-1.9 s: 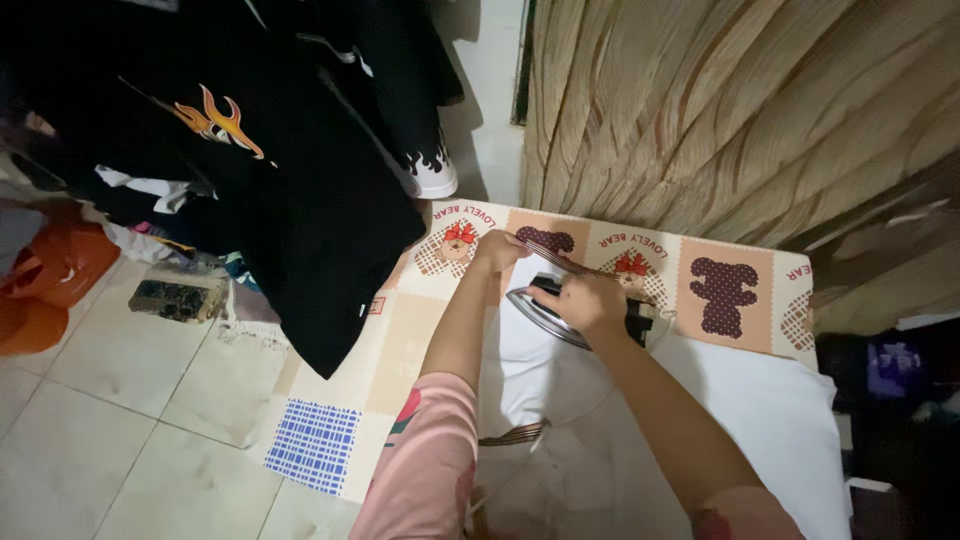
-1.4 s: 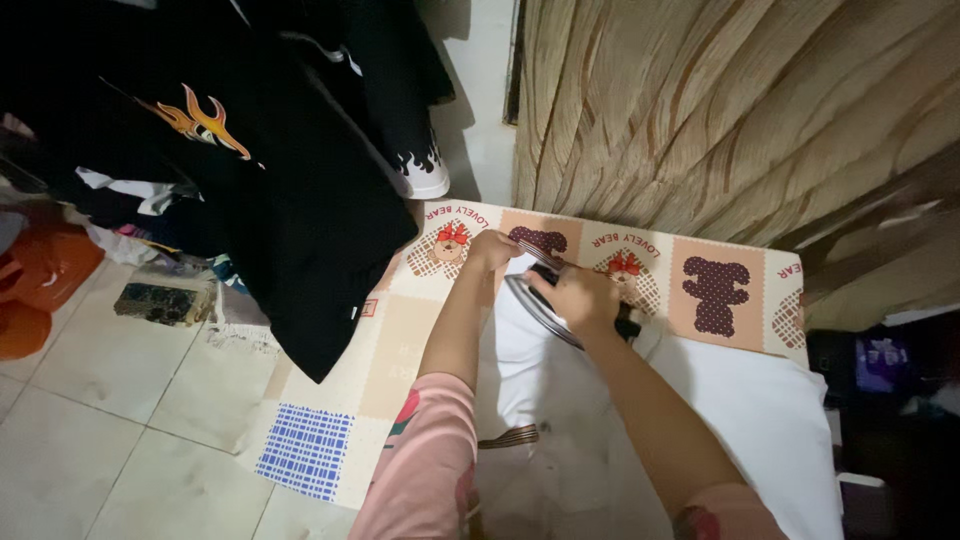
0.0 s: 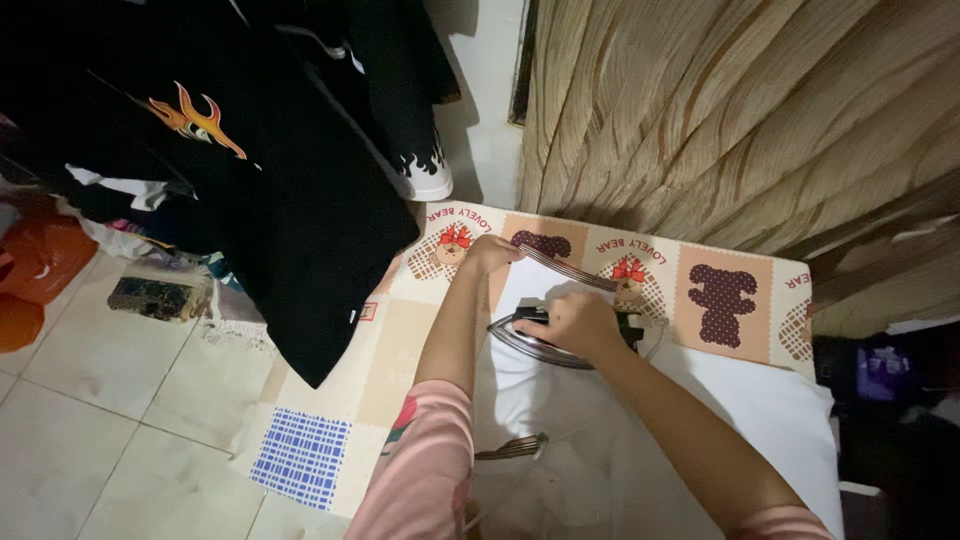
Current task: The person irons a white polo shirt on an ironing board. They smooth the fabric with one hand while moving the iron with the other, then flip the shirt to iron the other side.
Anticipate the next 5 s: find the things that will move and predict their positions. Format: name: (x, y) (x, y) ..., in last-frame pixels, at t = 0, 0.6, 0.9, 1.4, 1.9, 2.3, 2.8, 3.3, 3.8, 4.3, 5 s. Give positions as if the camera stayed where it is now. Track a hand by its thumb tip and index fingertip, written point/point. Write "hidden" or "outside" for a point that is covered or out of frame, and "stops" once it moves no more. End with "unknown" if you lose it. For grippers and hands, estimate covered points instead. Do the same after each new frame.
black and silver clothes iron: (564, 332) (573, 309) (570, 315) (578, 299) (561, 317) (558, 322) (549, 332) (595, 299) (646, 314) (655, 320) (625, 307)
left hand: (525, 257)/(515, 255) (496, 247)/(498, 231) (478, 287)/(476, 259) (494, 340)/(476, 300) (485, 366)/(471, 365) (481, 362)/(473, 370) (478, 365)/(470, 372) (475, 358)/(467, 363) (524, 260)/(512, 263) (523, 253)/(514, 260) (514, 287)/(502, 295)
right hand: (518, 332)/(566, 324) (524, 293)/(567, 299) (522, 311)/(565, 305) (531, 272)/(573, 284) (514, 324)/(551, 307) (513, 319)/(553, 311) (505, 334)/(547, 318) (545, 283)/(584, 288) (615, 264)/(646, 299) (613, 272)/(647, 309) (581, 270)/(621, 296)

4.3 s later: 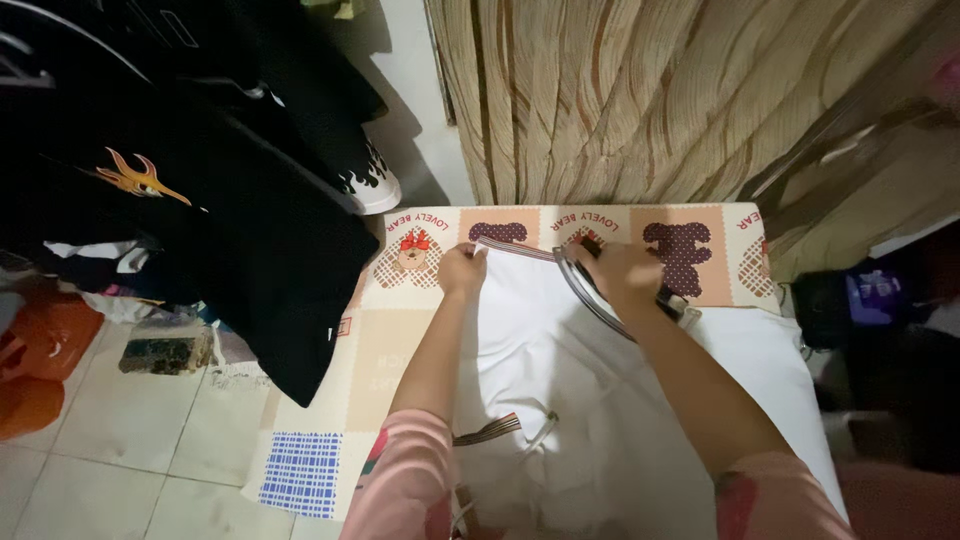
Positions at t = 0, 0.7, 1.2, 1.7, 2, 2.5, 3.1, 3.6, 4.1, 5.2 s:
black and silver clothes iron: (618, 291) (585, 284) (567, 299) (523, 337) (515, 343) (512, 348) (535, 311) (521, 312) (509, 331) (521, 309)
left hand: (485, 251)/(478, 259) (480, 284)/(471, 294) (473, 318)/(458, 320) (472, 311)/(458, 317) (471, 302)/(469, 300) (483, 288)/(466, 280) (484, 251)/(483, 253) (441, 322)/(438, 331) (455, 352)/(448, 360) (454, 356)/(454, 361)
right hand: (569, 252)/(611, 282) (537, 257)/(581, 274) (527, 290)/(557, 290) (480, 353)/(515, 327) (470, 349)/(517, 334) (469, 371)/(512, 342) (482, 301)/(531, 303) (474, 306)/(522, 307) (461, 329)/(510, 319) (469, 293)/(516, 299)

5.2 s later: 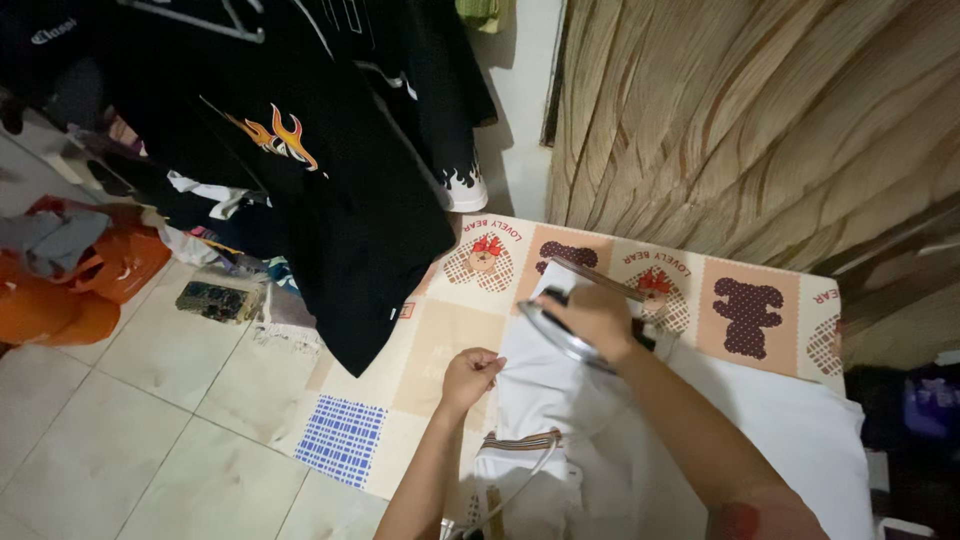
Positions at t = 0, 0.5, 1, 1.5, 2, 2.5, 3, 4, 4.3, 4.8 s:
black and silver clothes iron: (585, 328) (584, 320) (565, 352) (533, 305) (479, 274) (486, 267) (480, 280) (477, 315) stops
white polo shirt with striped trim: (660, 447) (660, 447) (660, 447) (660, 447) (660, 447) (660, 447) (660, 447) (667, 452) (675, 452) (689, 477)
left hand: (503, 360)/(500, 365) (502, 361)/(499, 364) (493, 376)/(492, 379) (530, 460)/(524, 442) (362, 369)/(358, 367) (301, 371)/(286, 373) (349, 342)/(341, 331) (513, 352)/(500, 340) (515, 374)/(511, 368) (576, 391)/(569, 365)
right hand: (537, 302)/(580, 318) (537, 284)/(580, 295) (518, 323)/(558, 332) (529, 262)/(530, 275) (472, 249)/(481, 257) (464, 288)/(483, 292) (453, 302)/(472, 303) (598, 298)/(596, 288) (558, 326)/(537, 316) (597, 331)/(580, 316)

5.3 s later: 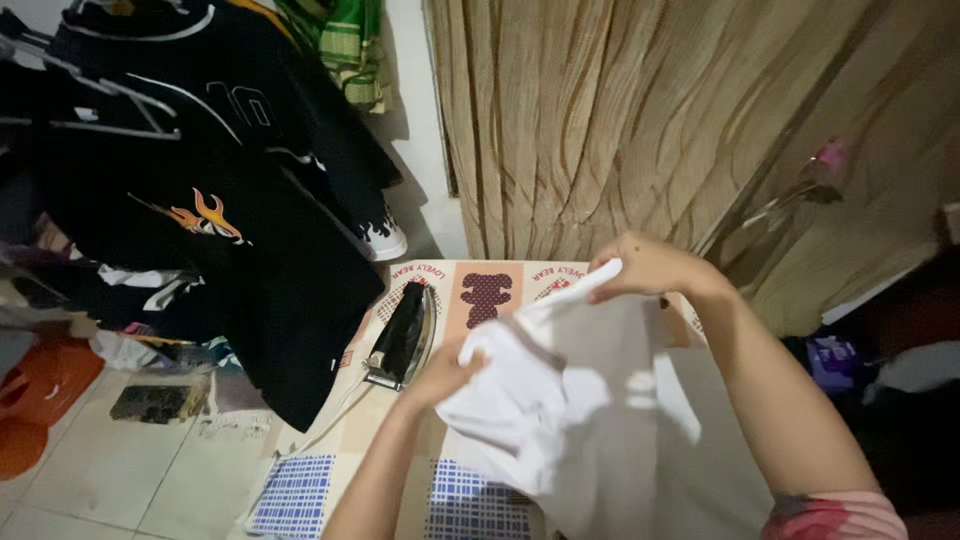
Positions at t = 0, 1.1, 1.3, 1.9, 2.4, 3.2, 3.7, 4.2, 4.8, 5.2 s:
white polo shirt with striped trim: (600, 413) (656, 367) (679, 353) (747, 277) (625, 276) (575, 379) (571, 365) (561, 379) stops
left hand: (490, 358)/(492, 354) (548, 316)/(555, 309) (521, 151)/(517, 158) outside unknown
right hand: (600, 298)/(598, 283) (733, 162)/(718, 152) (931, 98)/(917, 94) outside outside (744, 181)/(748, 169) (743, 179)/(742, 177) (636, 236)/(634, 188) (556, 379)/(570, 341) (561, 376)/(575, 335)

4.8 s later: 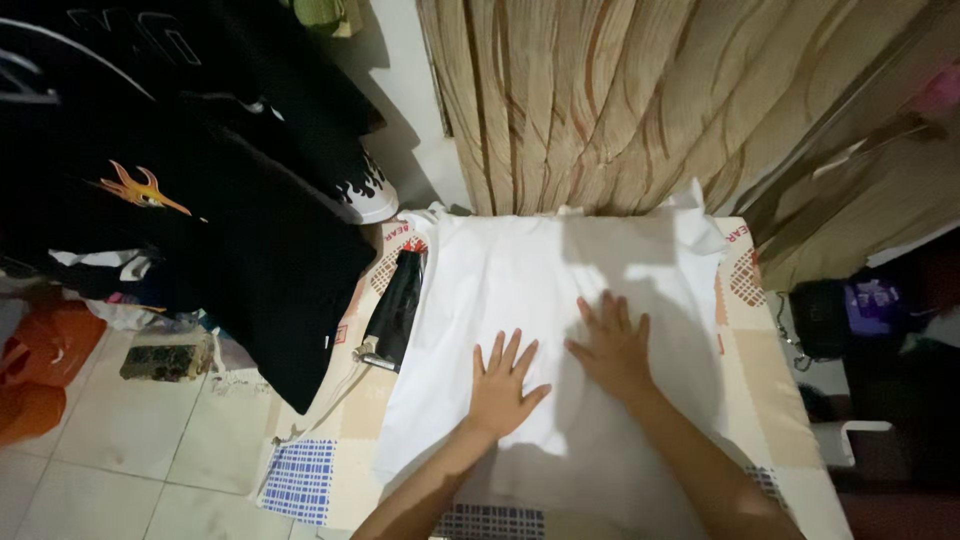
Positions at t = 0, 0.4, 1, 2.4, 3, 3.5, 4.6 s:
left hand: (546, 390)/(532, 344) (553, 394)/(538, 342) (545, 395)/(535, 347) (428, 384)/(420, 377) (389, 431)/(368, 433) (391, 451)/(374, 436) (642, 279)/(622, 241)
right hand: (569, 345)/(584, 303) (575, 342)/(590, 297) (575, 340)/(596, 300) (685, 372)/(689, 352) (757, 426)/(771, 430) (743, 388)/(766, 375) (698, 247)/(745, 244)

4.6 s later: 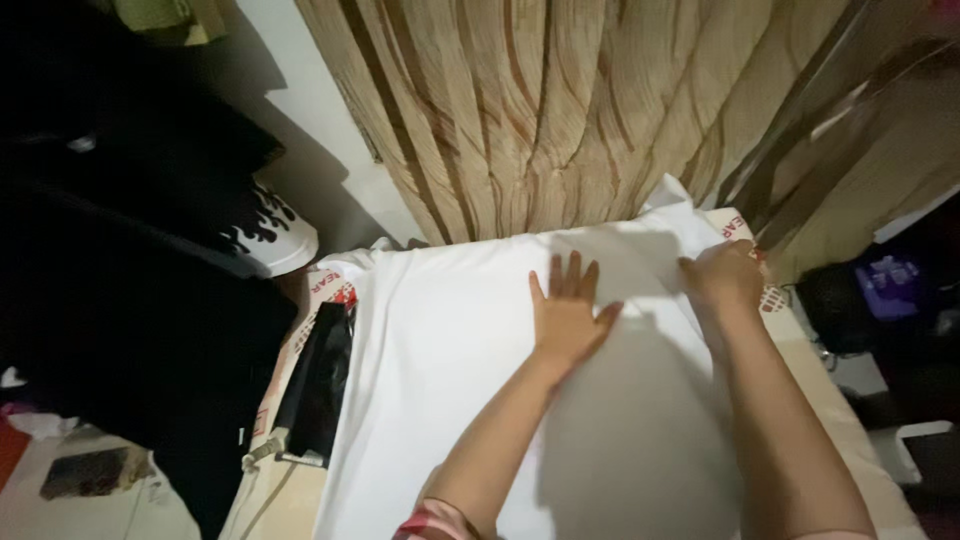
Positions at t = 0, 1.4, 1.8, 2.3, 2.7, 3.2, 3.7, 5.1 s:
black and silver clothes iron: (315, 384) (315, 384) (315, 384) (315, 384) (315, 384) (315, 384) (312, 382) (502, 334)
white polo shirt with striped trim: (540, 375) (549, 377) (556, 390) (551, 397) (556, 395) (556, 395) (556, 395) (567, 361)
left hand: (620, 305)/(592, 261) (506, 276)/(473, 246) (662, 369)/(659, 325) (710, 389)/(714, 342) (622, 375)/(625, 342) (494, 356)/(457, 318) (502, 358)/(462, 317) (352, 262)/(347, 275)
right hand: (682, 259)/(736, 249) (625, 261)/(642, 232) (749, 343)/(762, 347) (769, 389)/(779, 398) (598, 300)/(599, 272) (463, 294)/(478, 283) (293, 346)/(317, 317) (482, 284)/(494, 272)

